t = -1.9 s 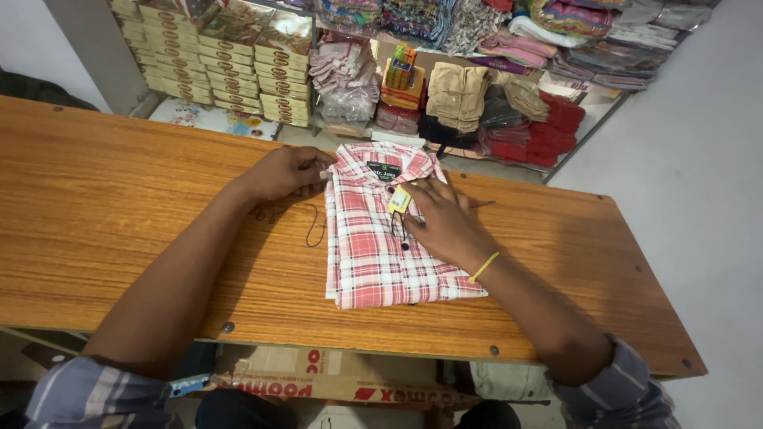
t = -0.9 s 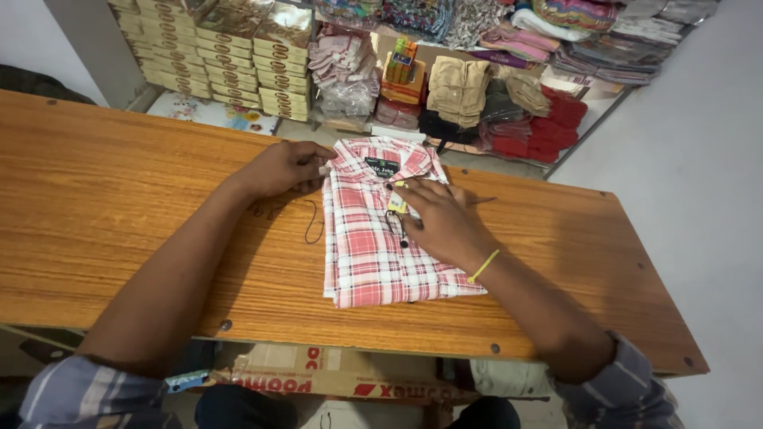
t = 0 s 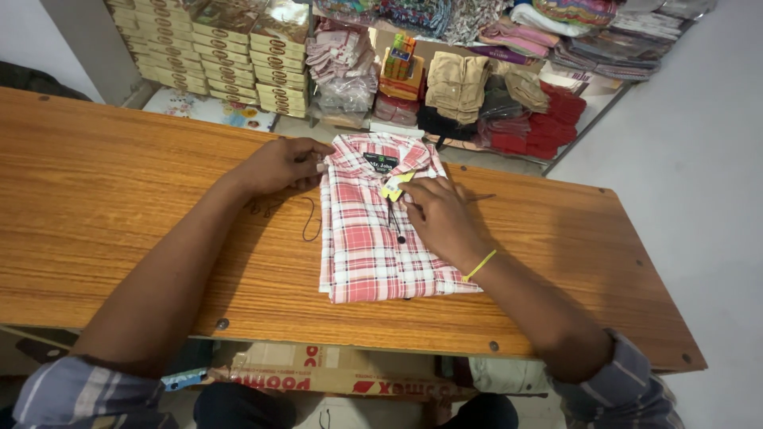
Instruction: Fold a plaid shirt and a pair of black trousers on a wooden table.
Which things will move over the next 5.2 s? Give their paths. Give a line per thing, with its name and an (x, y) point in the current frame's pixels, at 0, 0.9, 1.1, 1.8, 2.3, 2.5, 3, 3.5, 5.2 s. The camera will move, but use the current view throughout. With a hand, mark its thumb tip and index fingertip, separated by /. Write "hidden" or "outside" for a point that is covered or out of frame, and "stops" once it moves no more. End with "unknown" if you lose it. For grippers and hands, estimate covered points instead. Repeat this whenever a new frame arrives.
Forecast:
pink and white plaid shirt: (383, 229) (383, 229) (383, 229) (383, 229) (386, 224) (385, 222) (360, 245) (347, 284) outside
left hand: (322, 167)/(331, 153) (325, 166)/(332, 153) (323, 166)/(332, 153) (321, 166)/(331, 153) (317, 162)/(326, 152) (311, 173)/(319, 154) (285, 360)/(305, 347) (261, 371)/(258, 341) unknown
right hand: (405, 208)/(403, 186) (408, 208)/(403, 187) (408, 208)/(404, 186) (408, 208)/(404, 187) (408, 196)/(407, 162) (411, 191)/(407, 170) (406, 194)/(403, 171) (411, 189)/(407, 167) outside

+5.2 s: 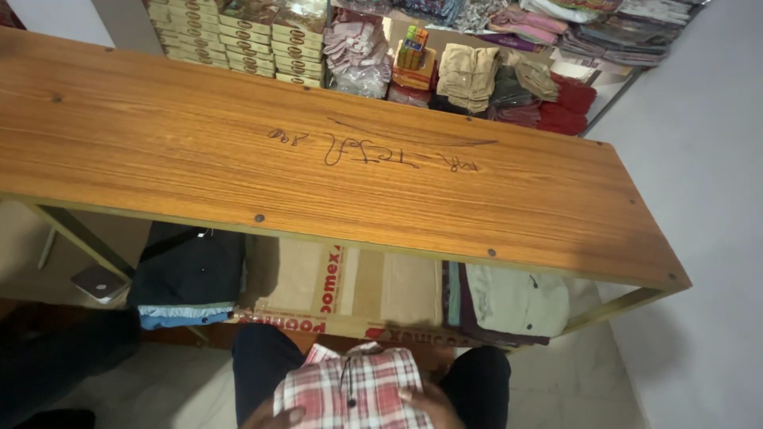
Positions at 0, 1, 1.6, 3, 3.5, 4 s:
pink and white plaid shirt: (352, 393) (393, 330) (485, 305) (513, 297) (520, 305) (520, 305)
black garment: (191, 265) (191, 265) (191, 265) (191, 265) (191, 265) (168, 268)
right hand: (404, 391)/(397, 384) (437, 364)/(435, 331) (541, 312)/(553, 285) (504, 267)/(517, 259) (464, 371)/(465, 356) (454, 378)/(458, 366)

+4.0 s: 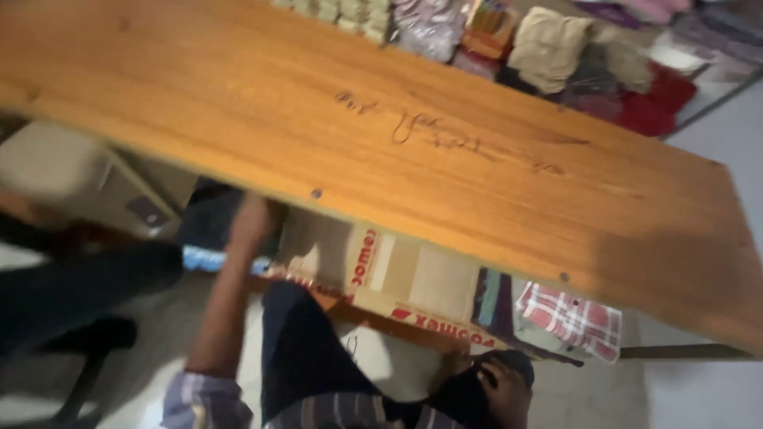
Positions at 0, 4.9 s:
right hand: (479, 373)/(485, 363) (376, 354)/(377, 336)

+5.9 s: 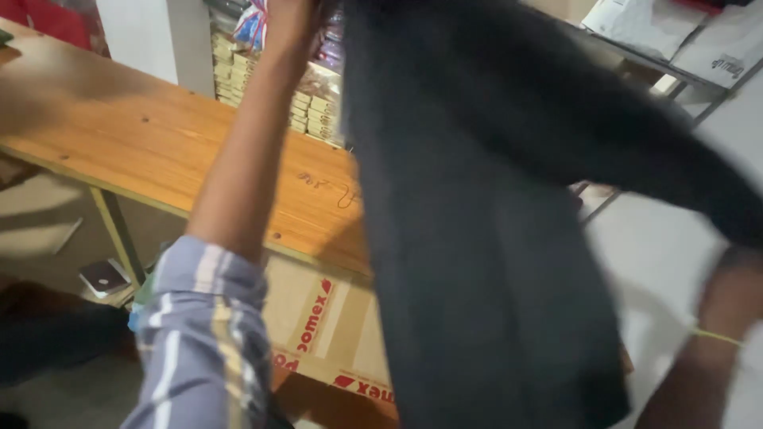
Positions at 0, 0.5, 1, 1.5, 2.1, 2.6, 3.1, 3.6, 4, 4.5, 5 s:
black garment: (489, 203) (391, 226) (418, 227) (417, 204) (429, 220) (419, 213) (448, 217) (457, 225) (439, 220) (432, 217) (411, 234)
right hand: (707, 238)/(707, 223) (449, 315)/(471, 269) (468, 242)/(466, 216) (470, 201)/(468, 192) (537, 260)/(537, 241) (390, 172)/(374, 148) (363, 174)/(354, 154) (382, 147)/(382, 139) (302, 254)/(316, 249) (429, 303)/(441, 298) (335, 371)/(321, 371)

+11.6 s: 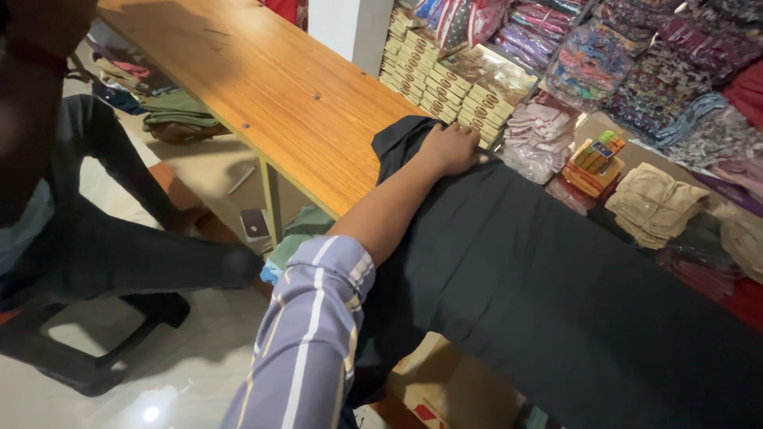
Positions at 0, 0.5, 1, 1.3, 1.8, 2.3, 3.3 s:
black garment: (536, 274) (540, 289) (552, 310) (540, 310) stops
left hand: (485, 163)/(475, 138) (488, 164)/(481, 129) (479, 161)/(467, 148) (486, 172)/(482, 146) (481, 169)/(480, 145) (465, 145)/(465, 138) (455, 136)/(456, 131)

